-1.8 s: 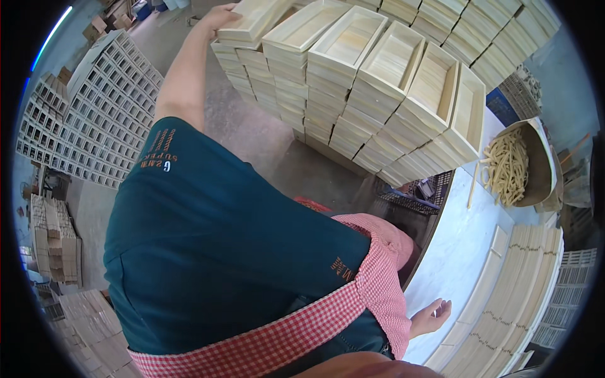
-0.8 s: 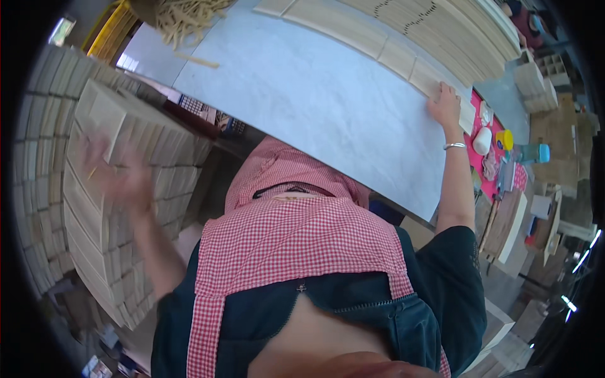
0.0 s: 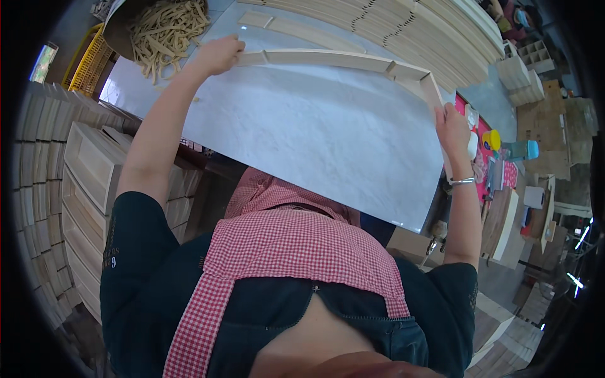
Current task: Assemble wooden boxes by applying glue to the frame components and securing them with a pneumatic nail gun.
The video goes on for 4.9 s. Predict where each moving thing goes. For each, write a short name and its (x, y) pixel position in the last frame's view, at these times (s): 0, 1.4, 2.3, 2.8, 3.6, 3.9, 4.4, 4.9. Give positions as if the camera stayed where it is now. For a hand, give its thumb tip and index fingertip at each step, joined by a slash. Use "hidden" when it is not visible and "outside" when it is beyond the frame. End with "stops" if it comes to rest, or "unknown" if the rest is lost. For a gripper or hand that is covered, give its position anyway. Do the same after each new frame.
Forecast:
folding wooden box frame: (350, 60) (255, 151) (208, 117) (247, 140) (259, 131) (279, 135) (268, 139) (290, 129)
tan rubber band: (180, 92) (180, 92) (180, 92) (187, 87) hidden hidden hidden (311, 115)
left hand: (232, 55)/(234, 53) (273, 111)/(262, 83) (266, 138)/(267, 105) (287, 129)/(287, 102) (267, 143)/(261, 85) (265, 143)/(267, 91) (283, 123)/(281, 87) (265, 139)/(261, 95)
right hand: (436, 115)/(442, 111) (325, 139)/(341, 137) (254, 127)/(262, 120) (210, 84)/(217, 79) (275, 92)/(280, 91) (262, 103)/(265, 99) (268, 144)/(268, 135) (356, 144)/(363, 154)

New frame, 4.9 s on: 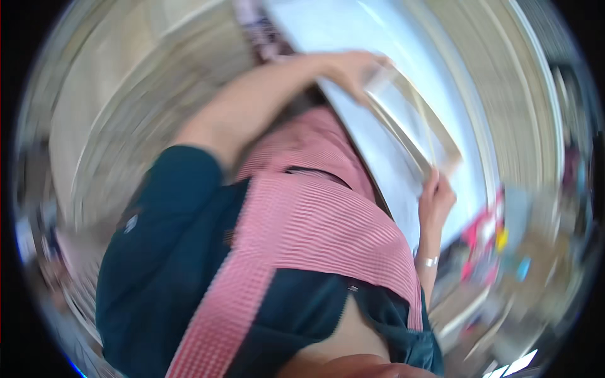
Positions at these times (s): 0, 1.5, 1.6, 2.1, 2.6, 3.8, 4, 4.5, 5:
folding wooden box frame: (413, 119) (423, 139) (424, 144) (416, 136) (414, 133) (425, 140) stops
tan rubber band: (423, 123) (405, 148) (407, 155) (407, 148) (403, 146) (412, 154) (412, 154) hidden hidden
white glue bottle with red nozzle: (484, 233) (484, 233) (484, 233) (484, 233) (484, 233) (495, 244) (487, 226) (423, 149) (434, 136)
left hand: (367, 106)/(390, 72) (378, 99)/(378, 102) (374, 100)/(375, 102) (371, 96)/(374, 90) (361, 94)/(365, 92) (368, 93)/(363, 101) (368, 98)/(362, 109) (348, 94)/(342, 102) (345, 91)/(341, 97)
right hand: (433, 173)/(429, 184) (445, 193)/(457, 182) (445, 194)/(456, 183) (447, 198)/(446, 192) (441, 197)/(440, 188) (494, 242)/(493, 252) (489, 234)/(488, 235) (419, 155)/(443, 153) (426, 139)/(453, 141)

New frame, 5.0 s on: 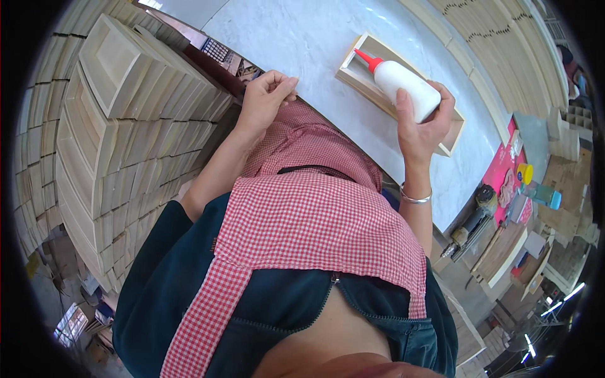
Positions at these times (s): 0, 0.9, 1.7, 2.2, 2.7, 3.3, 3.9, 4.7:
white glue bottle with red nozzle: (405, 88) (450, 115) (479, 164) (469, 196) (416, 130) (425, 143) (461, 197) (514, 167)
left hand: (294, 81)/(294, 89) (296, 79)/(296, 88) (307, 50)/(298, 54) (305, 48)/(296, 52) (309, 50)/(300, 55) (308, 51)/(299, 56) (305, 49)/(295, 53) (292, 50)/(285, 53)
right hand: (399, 93)/(430, 82) (444, 117)/(472, 117) (474, 163)/(495, 171) (466, 196)/(485, 202) (419, 139)/(443, 132) (421, 146)/(450, 142) (460, 198)/(478, 203) (511, 166)/(515, 181)

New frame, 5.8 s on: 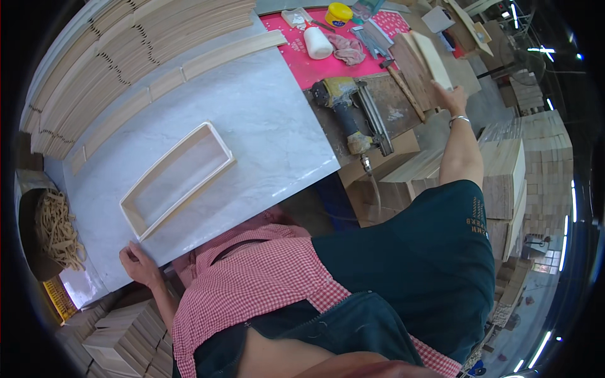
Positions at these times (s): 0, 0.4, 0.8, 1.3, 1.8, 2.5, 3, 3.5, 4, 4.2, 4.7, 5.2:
folding wooden box frame: (177, 181) (177, 181) (177, 181) (177, 181) (179, 203) (187, 198) (208, 180) (187, 197) (170, 213) (164, 218) (169, 214) (171, 216)
flat wooden base panel: (431, 60) outside (166, 175) (164, 183) (165, 183) (172, 178) (173, 177) (171, 177) (169, 182) (171, 181) (173, 175) (175, 175)
yellow pneumatic nail gun: (350, 109) (350, 109) (350, 109) (350, 109) (350, 109) (350, 109) (350, 109) (350, 109) (342, 99) (351, 89) (271, 160) (258, 155)
left hand: (131, 245)/(131, 248) (146, 244)/(133, 233) (150, 235)/(139, 228) (147, 231)/(140, 229) (146, 234)/(140, 232) (145, 241)/(136, 237) (207, 189)/(186, 176) (217, 175)/(197, 166) (219, 164)/(198, 158) (224, 160)/(206, 148) (225, 155)/(210, 135) (227, 156)/(212, 137)
right hand: (434, 81)/(454, 90) (355, 63)/(366, 38) (217, 161)/(178, 131) (218, 158)/(183, 131) (215, 150)/(191, 127) (242, 153)/(241, 151) (216, 124)/(215, 119) (214, 127)/(215, 122) (346, 120)/(362, 102) (354, 112)/(368, 100) (287, 176)/(302, 180) (276, 174)/(292, 178)

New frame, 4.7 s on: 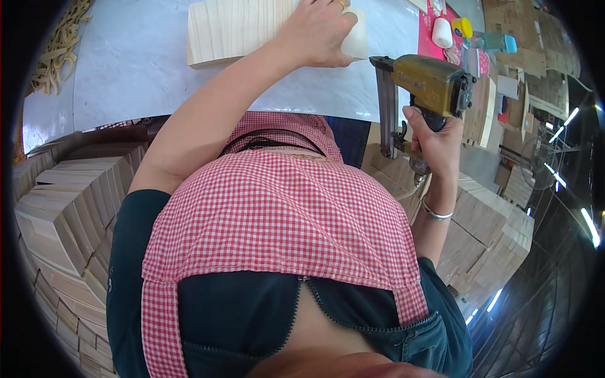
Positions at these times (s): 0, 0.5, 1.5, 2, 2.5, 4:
folding wooden box frame: (222, 62) (221, 65) hidden hidden (306, 54) (247, 42)
flat wooden base panel: (272, 26) (271, 28) (273, 34) (270, 33) (307, 23) (296, 13)
yellow pneumatic nail gun: (425, 93) (420, 82) (424, 34) (418, 25) (417, 63) (324, 64)
left hand: (348, 50)/(348, 24) (346, 52)/(346, 27) (346, 52)/(346, 28) (344, 51)/(346, 24) (251, 59)/(256, 21) (261, 60)/(256, 23)
right hand: (409, 110)/(414, 121) (403, 102)/(410, 113) (412, 51)/(420, 64) (410, 42)/(419, 54) (404, 82)/(412, 92) (320, 97)/(333, 85)

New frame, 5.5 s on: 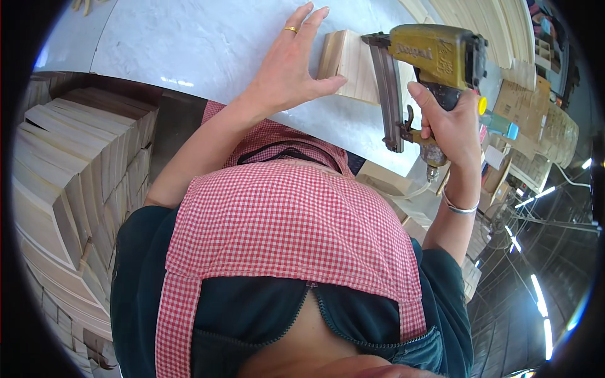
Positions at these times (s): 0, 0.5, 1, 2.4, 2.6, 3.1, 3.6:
folding wooden box frame: (330, 57) (328, 49) (319, 49) (276, 21) (265, 28) (269, 27) (275, 13)
flat wooden base panel: (367, 72) (389, 81) (390, 83) (273, 23) (264, 29) (268, 29) (271, 21)
yellow pneumatic nail gun: (430, 68) (467, 106) (460, 98) (440, 146) (434, 165) stops
left hand: (351, 79)/(343, 20) (377, 93)/(391, 64) (374, 94)/(389, 70) (223, 44)/(218, 36) (216, 48)/(213, 49) (218, 49)/(212, 54) (212, 58)/(208, 63)
right hand: (410, 87)/(422, 97) (449, 114)/(451, 124) (443, 110)/(446, 118) (438, 144)/(443, 142) (372, 88)/(367, 78) (279, 50)/(292, 40) (279, 57)/(291, 47)

